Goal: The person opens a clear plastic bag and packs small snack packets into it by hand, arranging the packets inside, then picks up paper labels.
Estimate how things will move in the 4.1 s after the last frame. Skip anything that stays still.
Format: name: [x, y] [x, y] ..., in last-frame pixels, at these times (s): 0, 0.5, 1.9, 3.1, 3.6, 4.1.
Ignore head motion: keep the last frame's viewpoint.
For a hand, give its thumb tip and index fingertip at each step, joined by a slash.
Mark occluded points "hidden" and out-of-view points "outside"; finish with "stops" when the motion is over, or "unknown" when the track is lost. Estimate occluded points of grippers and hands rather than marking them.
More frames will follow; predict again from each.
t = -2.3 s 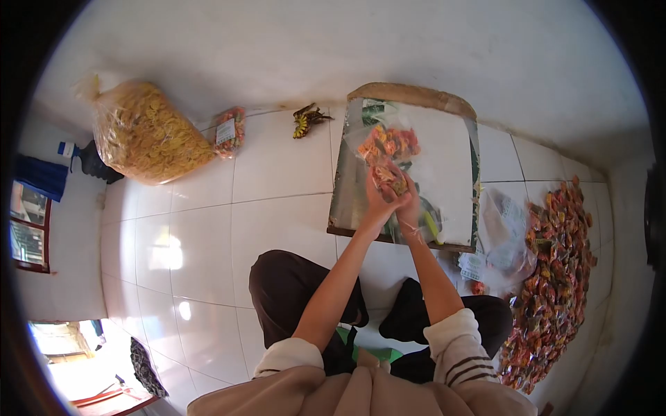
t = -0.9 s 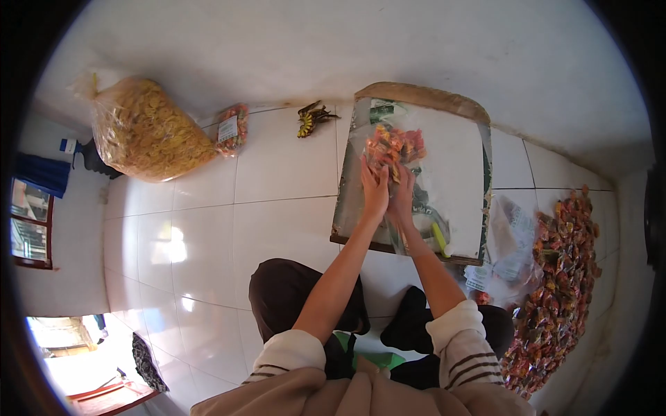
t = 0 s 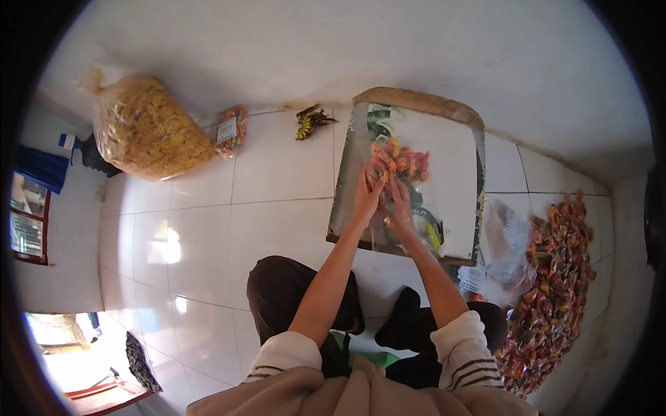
left hand: [386, 178]/[369, 163] [381, 178]/[356, 163] [378, 206]/[372, 205] [414, 172]/[415, 154] [419, 169]/[416, 166] [398, 145]/[391, 127]
right hand: [381, 205]/[391, 176] [377, 193]/[390, 171] [380, 193]/[384, 193] [408, 183]/[415, 164] [403, 182]/[411, 162] [401, 176]/[404, 170]

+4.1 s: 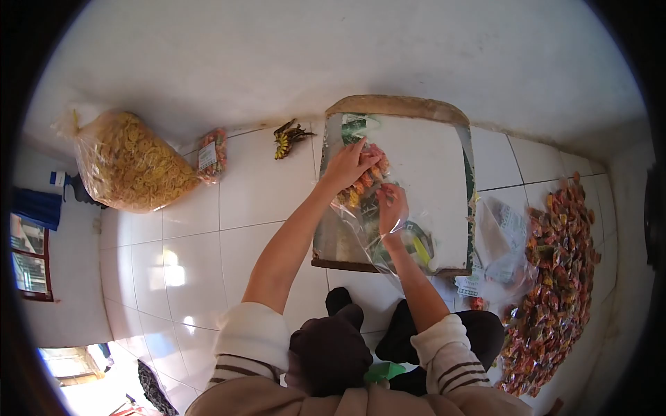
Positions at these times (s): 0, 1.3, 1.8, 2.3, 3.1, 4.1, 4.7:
orange and brown snack packets: hidden hidden hidden hidden hidden [518, 342] [531, 336]
left hand: [374, 158]/[366, 139] [319, 171]/[300, 163] [351, 224]/[328, 202] [347, 171]/[338, 149] [388, 203]/[398, 179] [512, 332]/[517, 324] [517, 322]/[520, 311]
right hand: [381, 191]/[384, 185] [363, 208]/[364, 194] [346, 201]/[352, 203] [350, 198]/[354, 207] [403, 286]/[401, 276] [513, 341]/[518, 335] [528, 336]/[535, 334]

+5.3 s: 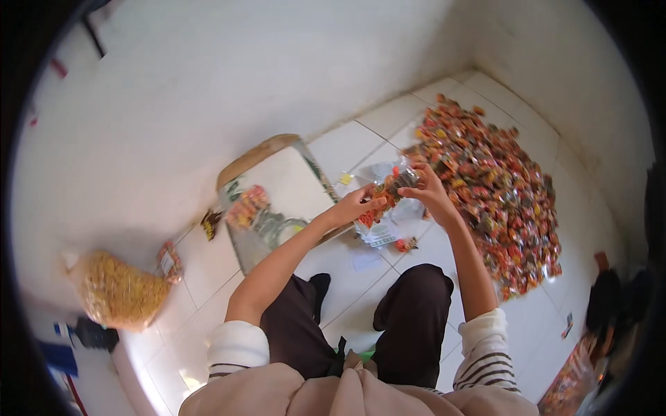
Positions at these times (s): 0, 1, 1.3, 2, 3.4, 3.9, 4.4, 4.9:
small orange snack packet: [374, 207] [280, 220] [286, 236] [291, 232] [292, 215] stops
orange and brown snack packets: [403, 182] [308, 291] [288, 246] [285, 232] [314, 268] [292, 246] [273, 235] [264, 229]
left hand: [384, 202]/[383, 196] [265, 227]/[256, 230] [262, 231]/[262, 236] [253, 228]/[257, 225] [284, 256]/[279, 257] [277, 266]/[273, 268] [279, 274]/[274, 273] [248, 232]/[239, 234]
right hand: [401, 189]/[408, 168] [299, 281]/[307, 276] [282, 250]/[290, 239] [291, 235]/[286, 220] [307, 261]/[309, 257] [294, 238]/[288, 243] [269, 237]/[272, 234] [255, 235]/[268, 226]

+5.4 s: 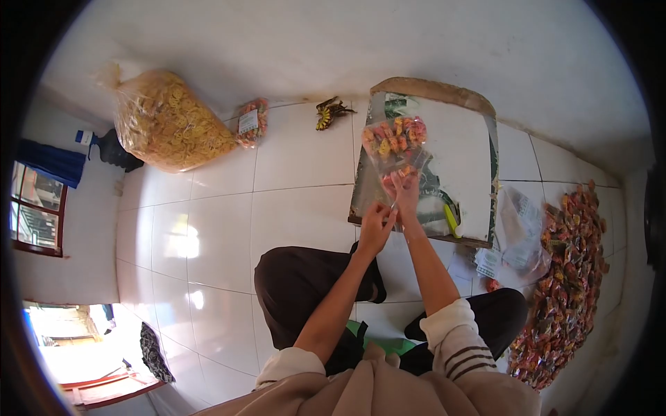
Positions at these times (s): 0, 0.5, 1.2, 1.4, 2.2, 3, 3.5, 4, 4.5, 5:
orange and brown snack packets: [399, 179] [396, 171] [402, 174] [399, 174] [399, 165] [413, 166] [405, 166] hidden hidden hidden
left hand: [390, 208]/[386, 211] [390, 138]/[394, 128] [388, 182]/[381, 191] [394, 200]/[387, 209] [389, 175]/[398, 145] [392, 165]/[398, 144] [391, 171]/[399, 148] [391, 171]/[399, 146] [382, 166]/[397, 148] [379, 170]/[396, 147]
right hand: [393, 173]/[400, 173] [386, 173]/[392, 174] [394, 180]/[401, 178] [392, 175]/[400, 174] [402, 176]/[404, 152] [407, 169]/[420, 159] [403, 168]/[410, 154] [399, 176]/[407, 171] [392, 179]/[392, 167] [389, 163]/[392, 156]

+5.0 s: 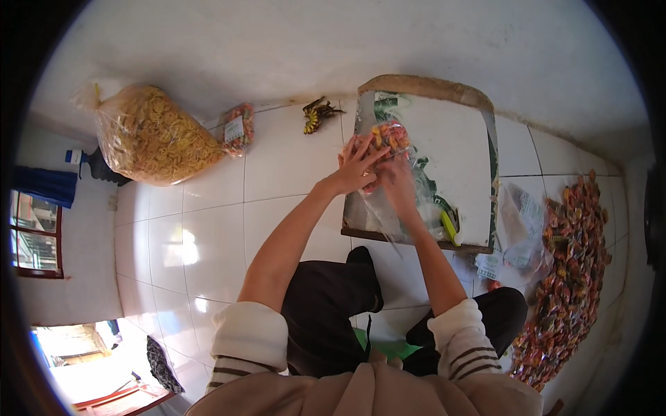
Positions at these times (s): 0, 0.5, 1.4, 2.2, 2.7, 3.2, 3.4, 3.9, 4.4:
red and yellow snack packets: hidden hidden hidden hidden [519, 360] [509, 339] [509, 338] [560, 328] [572, 291]
left hand: [371, 179]/[388, 152] [382, 197]/[383, 153] [375, 194]/[395, 168] [454, 202]/[470, 175] [534, 342]/[539, 333] [506, 340]/[513, 329] [510, 338]/[513, 327] [556, 327]/[559, 313] [567, 287]/[563, 253]
right hand: [382, 171]/[384, 163] [378, 191]/[376, 176] [404, 187]/[408, 168] [563, 327]/[570, 312] [525, 370]/[527, 366] [513, 336]/[511, 343] [515, 337]/[510, 341] [559, 343]/[560, 336] [574, 297]/[585, 282]

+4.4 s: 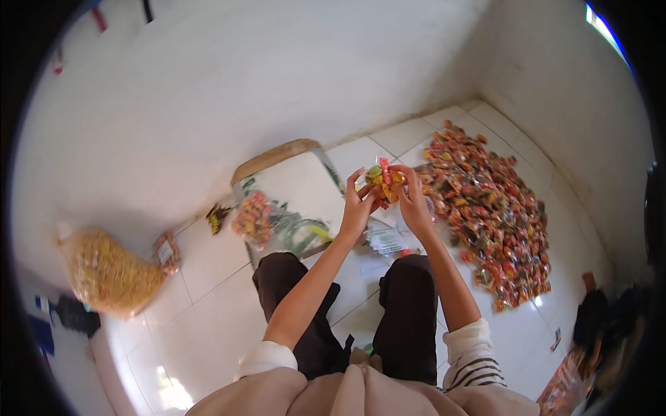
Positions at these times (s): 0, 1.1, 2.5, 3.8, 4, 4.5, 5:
red and yellow snack packets: [384, 183] [291, 234] [315, 255] [283, 211] stops
left hand: [376, 184]/[363, 174] [285, 238]/[276, 228] [301, 244]/[299, 231] [280, 219]/[282, 206] [280, 214]/[281, 204] [433, 206]/[433, 188] [456, 242]/[448, 230]
right hand: [394, 185]/[391, 170] [297, 247]/[291, 217] [314, 266]/[317, 246] [294, 228]/[295, 203] [318, 236]/[310, 218] [461, 228]/[462, 219] [459, 262]/[468, 248]

